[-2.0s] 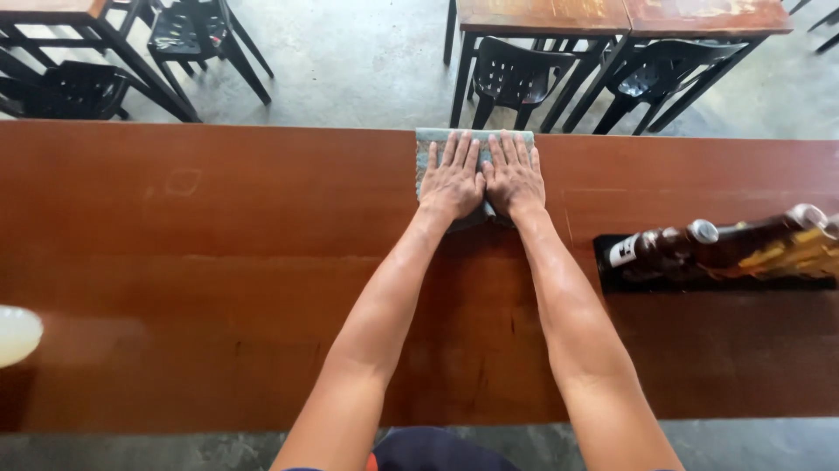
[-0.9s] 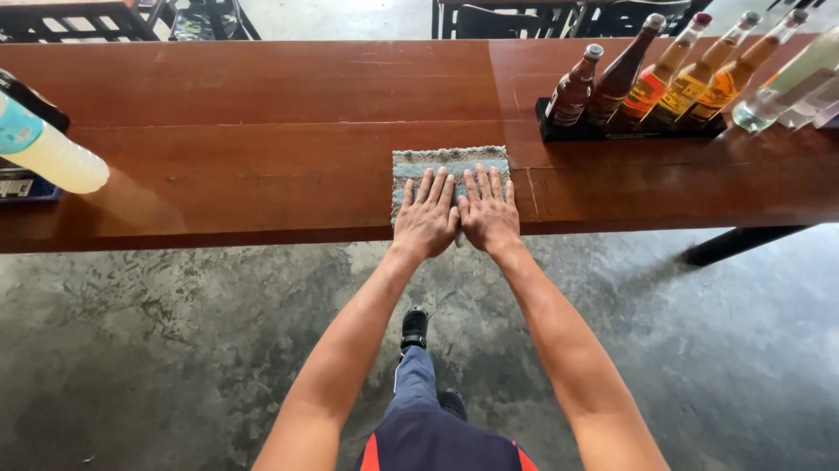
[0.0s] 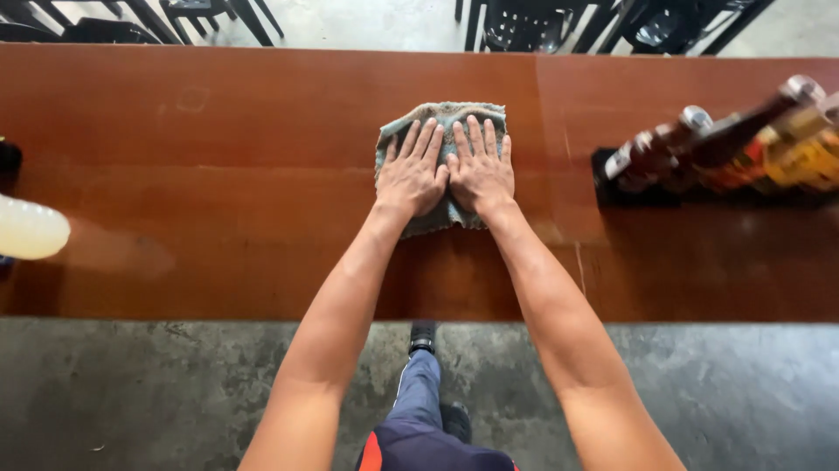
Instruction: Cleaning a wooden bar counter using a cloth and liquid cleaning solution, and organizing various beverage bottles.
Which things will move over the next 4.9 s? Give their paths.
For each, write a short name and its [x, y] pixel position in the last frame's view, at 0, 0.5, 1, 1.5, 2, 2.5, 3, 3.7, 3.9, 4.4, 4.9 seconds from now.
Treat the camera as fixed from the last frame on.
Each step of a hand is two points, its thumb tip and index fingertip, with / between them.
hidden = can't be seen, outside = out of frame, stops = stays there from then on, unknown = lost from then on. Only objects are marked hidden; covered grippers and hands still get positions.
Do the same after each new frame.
blue-grey striped cloth: [442, 166] [427, 90] [425, 89] [425, 126] [430, 226] [431, 269] [464, 294] [490, 209] [490, 175] [491, 105] [491, 104]
left hand: [446, 165]/[436, 125] [428, 64]/[424, 40] [428, 55]/[419, 62] [432, 132]/[423, 96] [438, 240]/[426, 199] [435, 294]/[426, 251] [472, 323]/[468, 278] [502, 206]/[490, 168] [499, 170]/[487, 135] [496, 95]/[490, 63] [500, 68]/[488, 83]
right hand: [449, 157]/[458, 122] [435, 60]/[445, 44] [437, 64]/[443, 68] [437, 124]/[444, 94] [443, 227]/[449, 192] [443, 278]/[452, 242] [461, 316]/[497, 275] [488, 201]/[524, 165] [485, 168]/[520, 133] [490, 90]/[525, 65] [501, 59]/[513, 88]

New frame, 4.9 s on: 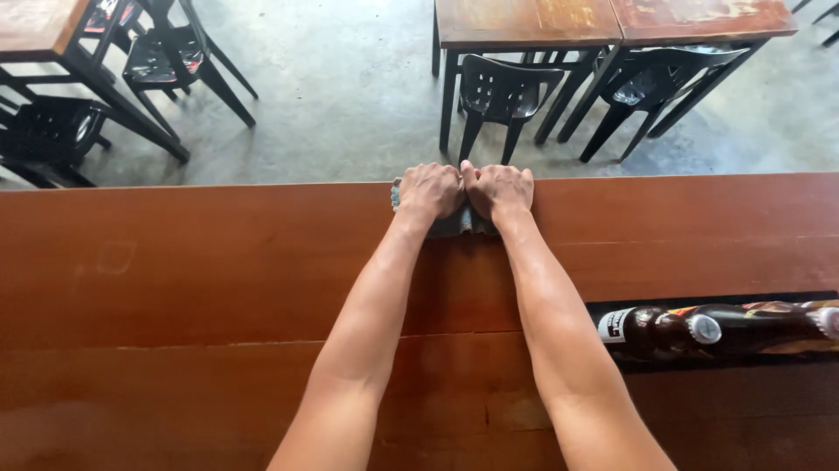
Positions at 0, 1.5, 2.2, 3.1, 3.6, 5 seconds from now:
blue-grey striped cloth: [459, 209] [468, 388] outside outside outside outside
left hand: [465, 174]/[454, 187] [472, 409]/[462, 358] outside outside outside outside
right hand: [465, 162]/[483, 186] [468, 406]/[478, 348] outside outside outside outside

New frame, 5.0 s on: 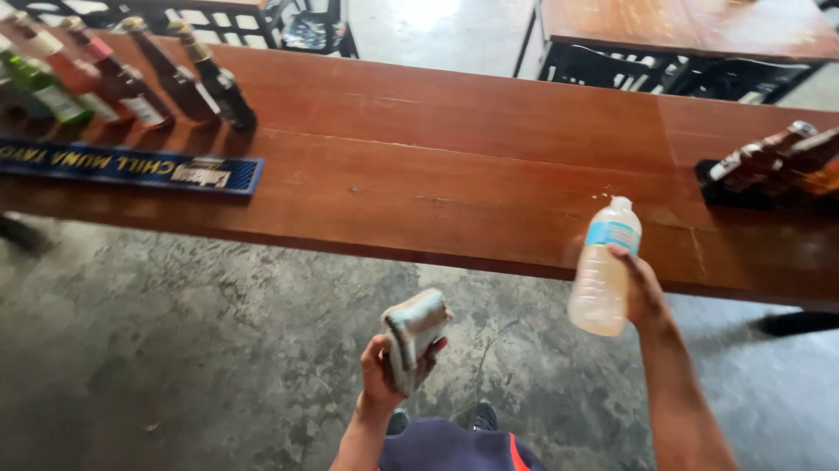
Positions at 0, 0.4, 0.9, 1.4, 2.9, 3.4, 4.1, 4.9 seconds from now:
blue-grey striped cloth: [416, 336] [380, 343] [374, 290] [498, 267] [562, 194] [564, 129] [571, 127] [619, 244]
plastic bottle of pale yellow liquid with blue label: [606, 267] [403, 181] [299, 154] [320, 178] stops
left hand: [378, 334]/[421, 308] [359, 347]/[372, 320] [372, 314]/[374, 299] [490, 279]/[495, 252] [561, 185]/[560, 155] [565, 114]/[562, 91] [574, 120]/[569, 97] [623, 260]/[612, 224]
right hand: [622, 246]/[605, 248] [390, 202]/[413, 153] [297, 185]/[321, 120] [501, 242]/[494, 249] [562, 181]/[574, 157] [566, 111]/[574, 94] [573, 118]/[577, 101] [625, 263]/[628, 231]

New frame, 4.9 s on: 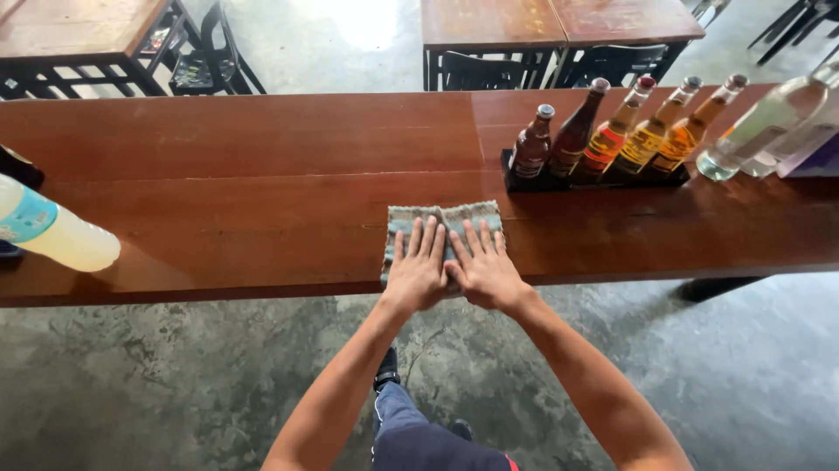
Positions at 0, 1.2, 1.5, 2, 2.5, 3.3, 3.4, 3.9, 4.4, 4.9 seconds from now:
blue-grey striped cloth: [444, 246] [449, 139] [454, 131] [459, 128] [447, 188] [442, 214] [443, 218] [477, 229] [587, 224] [588, 234]
left hand: [448, 263]/[436, 227] [440, 136]/[446, 103] [448, 115]/[451, 90] [453, 122]/[453, 98] [441, 188]/[436, 159] [436, 216]/[430, 189] [438, 217]/[431, 190] [477, 239]/[469, 205] [591, 248]/[579, 206] [577, 266]/[579, 220]
right hand: [451, 266]/[456, 231] [441, 116]/[462, 100] [450, 92]/[467, 93] [454, 106]/[462, 89] [438, 181]/[449, 156] [432, 213]/[444, 185] [433, 217]/[445, 190] [475, 232]/[479, 204] [589, 233]/[593, 205] [570, 247]/[586, 217]

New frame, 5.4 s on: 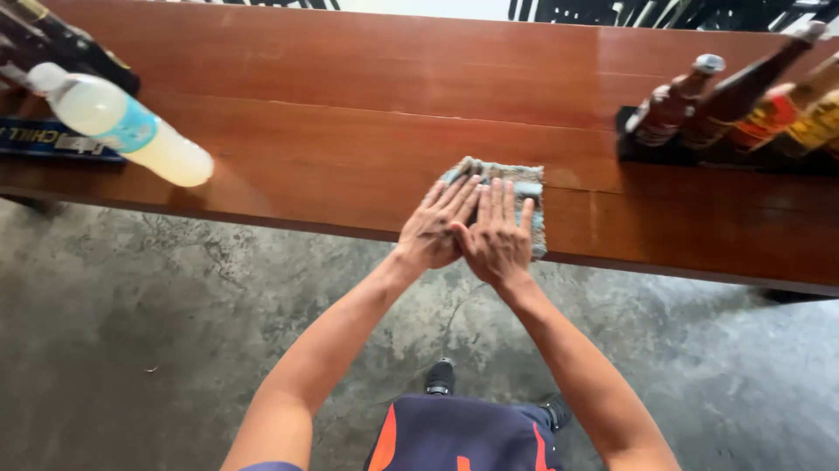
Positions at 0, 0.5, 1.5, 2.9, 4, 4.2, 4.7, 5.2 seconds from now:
blue-grey striped cloth: [490, 209] [424, 193] [426, 57] [404, 144] [342, 89] [333, 58] [328, 56] [332, 67]
left hand: [471, 233]/[478, 189] [417, 208]/[409, 166] [415, 50]/[416, 13] [385, 144]/[387, 111] [326, 79]/[317, 48] [317, 44]/[307, 15] [308, 15]/[305, 22] [322, 64]/[311, 35]
right hand: [452, 223]/[488, 185] [394, 207]/[420, 166] [409, 30]/[428, 9] [384, 141]/[406, 112] [318, 71]/[331, 43] [307, 34]/[320, 9] [298, 4]/[324, 26] [309, 55]/[324, 27]

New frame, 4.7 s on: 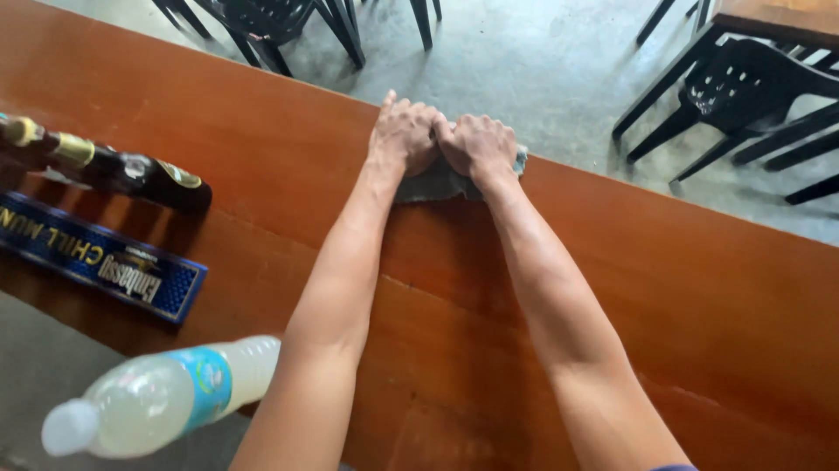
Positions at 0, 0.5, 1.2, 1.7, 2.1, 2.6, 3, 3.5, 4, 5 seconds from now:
blue-grey striped cloth: [456, 170] [465, 198] [466, 380] [499, 449] outside outside outside stops
left hand: [444, 126]/[435, 126] [454, 203]/[446, 158] [451, 425]/[448, 367] outside outside outside outside outside outside outside
right hand: [438, 117]/[460, 137] [446, 205]/[471, 161] [440, 431]/[471, 386] outside outside outside outside outside outside outside

